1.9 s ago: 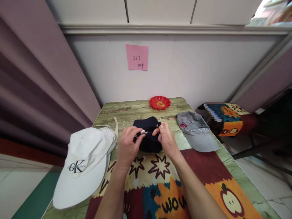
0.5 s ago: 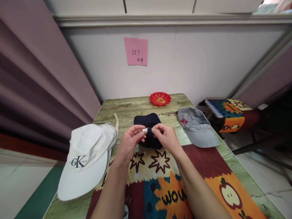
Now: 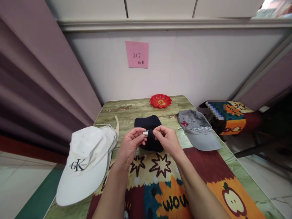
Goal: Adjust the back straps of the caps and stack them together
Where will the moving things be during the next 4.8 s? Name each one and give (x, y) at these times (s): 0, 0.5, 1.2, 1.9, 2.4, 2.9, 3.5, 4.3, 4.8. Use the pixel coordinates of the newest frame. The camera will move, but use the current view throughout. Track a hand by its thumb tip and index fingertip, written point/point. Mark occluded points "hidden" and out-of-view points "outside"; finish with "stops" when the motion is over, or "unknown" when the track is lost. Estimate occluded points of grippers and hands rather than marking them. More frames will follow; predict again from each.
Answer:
left hand: (147, 136)/(145, 131) (147, 135)/(145, 131) (149, 137)/(148, 135) (148, 137)/(147, 135) (148, 137)/(147, 136) (146, 135)/(145, 133) (147, 136)/(147, 133) (140, 131)/(136, 131) (146, 131)/(144, 133)
right hand: (154, 131)/(154, 136) (152, 133)/(152, 137) (154, 135)/(153, 139) (154, 135)/(152, 137) (154, 137)/(152, 140) (152, 135)/(150, 136) (152, 133)/(151, 136) (156, 127)/(156, 130) (152, 131)/(151, 133)

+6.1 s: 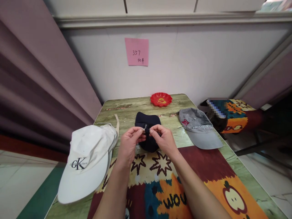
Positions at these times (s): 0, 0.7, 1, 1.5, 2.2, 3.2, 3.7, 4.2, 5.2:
left hand: (144, 130)/(143, 130) (147, 131)/(145, 131) (148, 132)/(146, 132) (148, 133)/(145, 132) (146, 133)/(144, 133) (148, 134)/(145, 134) (140, 131)/(138, 131) (140, 130)/(138, 131) (149, 134)/(148, 132)
right hand: (151, 131)/(150, 133) (152, 132)/(151, 134) (150, 133)/(152, 131) (153, 133)/(152, 134) (154, 132)/(152, 134) (149, 138)/(150, 133) (157, 136)/(155, 131) (156, 132)/(160, 125) (149, 133)/(149, 132)

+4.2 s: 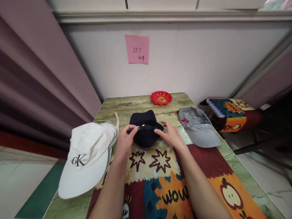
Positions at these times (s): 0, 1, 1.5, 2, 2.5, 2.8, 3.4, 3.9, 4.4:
left hand: (139, 127)/(137, 129) (148, 132)/(148, 129) (148, 132)/(148, 130) (142, 132)/(142, 135) (143, 137)/(142, 130) (146, 132)/(145, 127) (147, 130)/(143, 132) (148, 130)/(143, 131) (147, 132)/(145, 129)
right hand: (156, 130)/(160, 123) (149, 130)/(148, 130) (149, 130)/(148, 129) (156, 128)/(156, 133) (159, 127)/(156, 127) (151, 131)/(149, 132) (150, 130)/(150, 131) (151, 130)/(149, 131) (151, 130)/(149, 133)

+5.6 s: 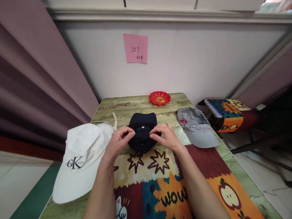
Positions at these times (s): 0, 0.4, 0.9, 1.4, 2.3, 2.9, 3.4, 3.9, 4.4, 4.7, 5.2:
navy baseball cap: (143, 133) (144, 132) (144, 132) (144, 131) (145, 130) (145, 136) (143, 147) (156, 156) (209, 98) (198, 124) (201, 123)
left hand: (135, 132)/(134, 135) (137, 133)/(137, 132) (136, 134)/(137, 129) (141, 135)/(143, 135) (138, 136)/(141, 134) (130, 133)/(132, 130) (127, 127)/(137, 123) (133, 141)/(149, 136) (169, 174)/(169, 173) stops
right hand: (151, 134)/(151, 137) (154, 131)/(154, 136) (146, 135)/(147, 135) (144, 136)/(144, 137) (146, 135)/(147, 131) (161, 131)/(156, 128) (161, 122)/(157, 122) (182, 166)/(176, 157) (230, 122)/(228, 117) (215, 136)/(217, 134) (220, 136)/(222, 136)

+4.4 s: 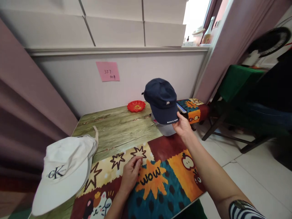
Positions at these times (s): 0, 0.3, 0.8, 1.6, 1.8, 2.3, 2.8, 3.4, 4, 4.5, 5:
navy baseball cap: (162, 100) (165, 121) stops
white CK baseball cap: (63, 170) (63, 170) (63, 170) (63, 170) (63, 170) (66, 170) (60, 168) (121, 145) (128, 147) (133, 147) (126, 139)
left hand: (142, 160)/(143, 161) (142, 160)/(143, 161) (142, 160)/(144, 160) (141, 163)/(144, 164) (142, 164)/(144, 165) (58, 150)/(48, 152) (44, 155)/(39, 161) (101, 134)/(98, 142) (94, 140)/(119, 129) (103, 136)/(116, 129) (101, 126)/(105, 123)
right hand: (176, 113)/(175, 111) (177, 126)/(177, 125) (179, 126)/(181, 125) (176, 133)/(176, 133) (159, 146)/(159, 145) (134, 135)/(134, 137) (133, 136)/(134, 138) (127, 136)/(118, 138) (143, 122)/(126, 125) (144, 120)/(129, 121) (142, 121)/(138, 118)

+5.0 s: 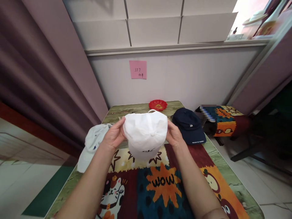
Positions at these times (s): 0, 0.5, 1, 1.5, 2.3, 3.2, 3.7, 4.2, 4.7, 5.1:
white CK baseball cap: (146, 134) (147, 134) (146, 140) (149, 142) (149, 139) stops
left hand: (127, 118)/(131, 116) (136, 116)/(135, 117) (140, 126)/(140, 127) (140, 129)/(142, 130) (144, 131)/(143, 128) (143, 133)/(141, 133) stops
right hand: (164, 120)/(160, 117) (165, 120)/(162, 118) (160, 127)/(158, 125) (161, 124)/(158, 126) (147, 131)/(147, 133) (154, 124)/(151, 127) (151, 131)/(149, 131) (150, 132)/(150, 134) (151, 133)/(150, 136) (152, 134)/(150, 137)

